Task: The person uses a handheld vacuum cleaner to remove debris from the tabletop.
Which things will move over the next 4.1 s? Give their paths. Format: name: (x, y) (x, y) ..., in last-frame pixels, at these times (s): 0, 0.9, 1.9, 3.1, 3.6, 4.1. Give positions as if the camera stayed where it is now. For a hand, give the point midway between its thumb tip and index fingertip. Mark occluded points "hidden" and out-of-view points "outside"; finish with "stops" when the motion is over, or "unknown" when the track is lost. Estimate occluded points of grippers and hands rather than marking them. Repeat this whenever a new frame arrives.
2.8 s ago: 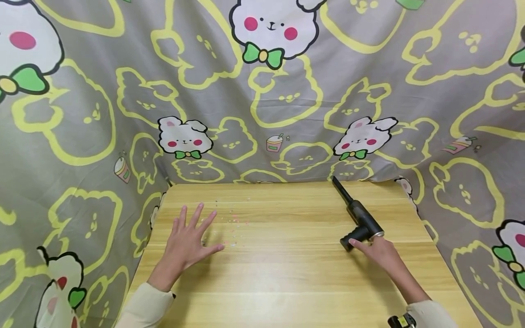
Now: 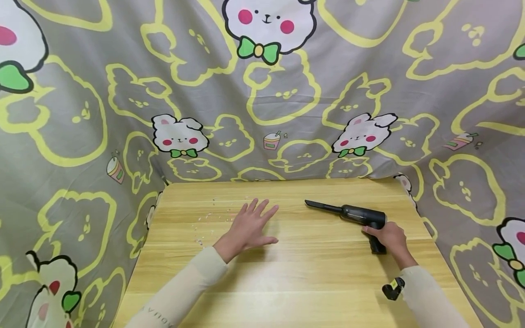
black handheld vacuum cleaner: (357, 214) (358, 213) (354, 215) (345, 214) (339, 215) (335, 217)
left hand: (278, 224) (294, 220) (311, 216) (314, 213) (309, 217) (306, 219)
right hand: (376, 233) (377, 234) (375, 236) (364, 232) (359, 232) (349, 235)

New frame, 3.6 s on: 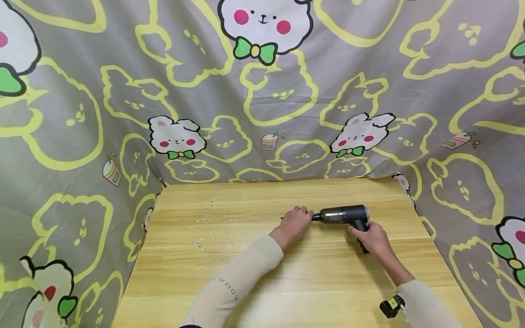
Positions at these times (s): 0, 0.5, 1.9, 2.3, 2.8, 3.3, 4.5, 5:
black handheld vacuum cleaner: (338, 215) (333, 217) (313, 220) (308, 219) (304, 219) (301, 218) (290, 217) (286, 215)
left hand: (308, 217) (305, 220) (285, 226) (281, 225) (277, 224) (275, 223) (264, 221) (261, 221)
right hand: (357, 232) (347, 235) (328, 240) (323, 239) (317, 239) (315, 238) (302, 235) (299, 235)

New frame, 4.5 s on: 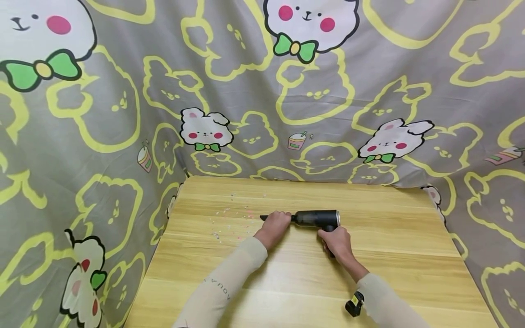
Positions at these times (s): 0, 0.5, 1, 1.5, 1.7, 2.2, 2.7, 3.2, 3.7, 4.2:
black handheld vacuum cleaner: (311, 219) (308, 217) (304, 216) (302, 215) (301, 215) (299, 213) (296, 211) (294, 210) (293, 207) (291, 198)
left hand: (285, 221) (281, 220) (278, 218) (277, 217) (276, 216) (275, 215) (272, 212) (271, 209) (269, 205) (268, 200)
right hand: (323, 239) (319, 238) (315, 237) (313, 236) (312, 235) (309, 233) (305, 230) (302, 227) (301, 225) (301, 214)

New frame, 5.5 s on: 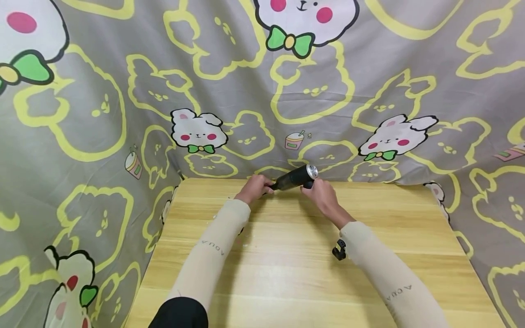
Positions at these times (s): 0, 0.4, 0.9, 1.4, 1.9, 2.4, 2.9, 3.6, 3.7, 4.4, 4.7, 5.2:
black handheld vacuum cleaner: (289, 180) (293, 180) (299, 184) (290, 182) (278, 181) (271, 183) (267, 186) (270, 191) (271, 191) (272, 195) (268, 195) (264, 196)
left hand: (274, 190) (279, 189) (281, 194) (274, 193) (263, 192) (252, 192) (247, 195) (249, 201) (249, 202) (249, 208) (246, 207) (244, 206)
right hand: (308, 191) (314, 190) (318, 195) (309, 193) (296, 191) (288, 193) (284, 196) (289, 201) (289, 201) (289, 208) (287, 207) (283, 206)

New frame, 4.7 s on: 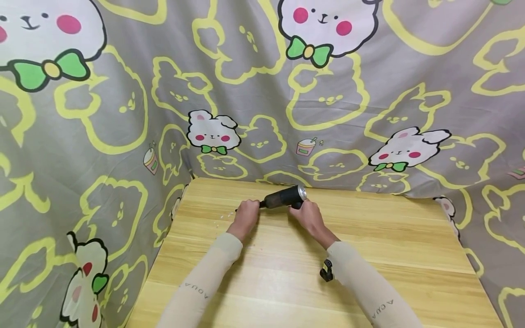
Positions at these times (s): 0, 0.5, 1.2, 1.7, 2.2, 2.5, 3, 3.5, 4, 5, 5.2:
black handheld vacuum cleaner: (277, 199) (273, 199) (265, 198) (261, 196) (257, 196) (254, 196) (251, 197) (248, 198) (248, 197) (252, 194) (254, 193)
left hand: (255, 209) (253, 208) (247, 208) (246, 209) (242, 208) (238, 209) (235, 211) (233, 214) (234, 215) (240, 210) (242, 209)
right hand: (295, 211) (291, 210) (283, 208) (280, 205) (277, 204) (273, 204) (271, 204) (269, 203) (270, 200) (275, 194) (277, 194)

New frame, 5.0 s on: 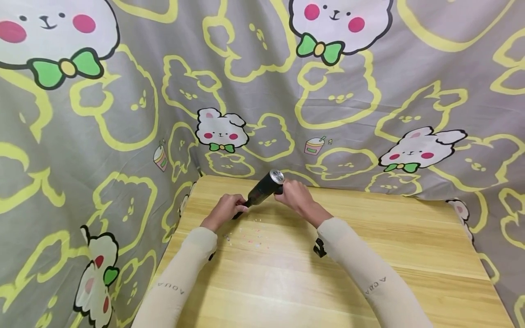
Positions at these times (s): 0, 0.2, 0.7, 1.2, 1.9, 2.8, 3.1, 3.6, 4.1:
black handheld vacuum cleaner: (259, 192) (261, 192) (268, 191) (278, 192) (285, 194) (293, 200) (297, 203) (299, 209) (299, 214)
left hand: (247, 208) (249, 207) (255, 207) (264, 208) (270, 210) (276, 216) (279, 218) (280, 224) (281, 228)
right hand: (282, 193) (284, 193) (291, 195) (300, 196) (308, 198) (317, 206) (321, 210) (323, 218) (324, 222)

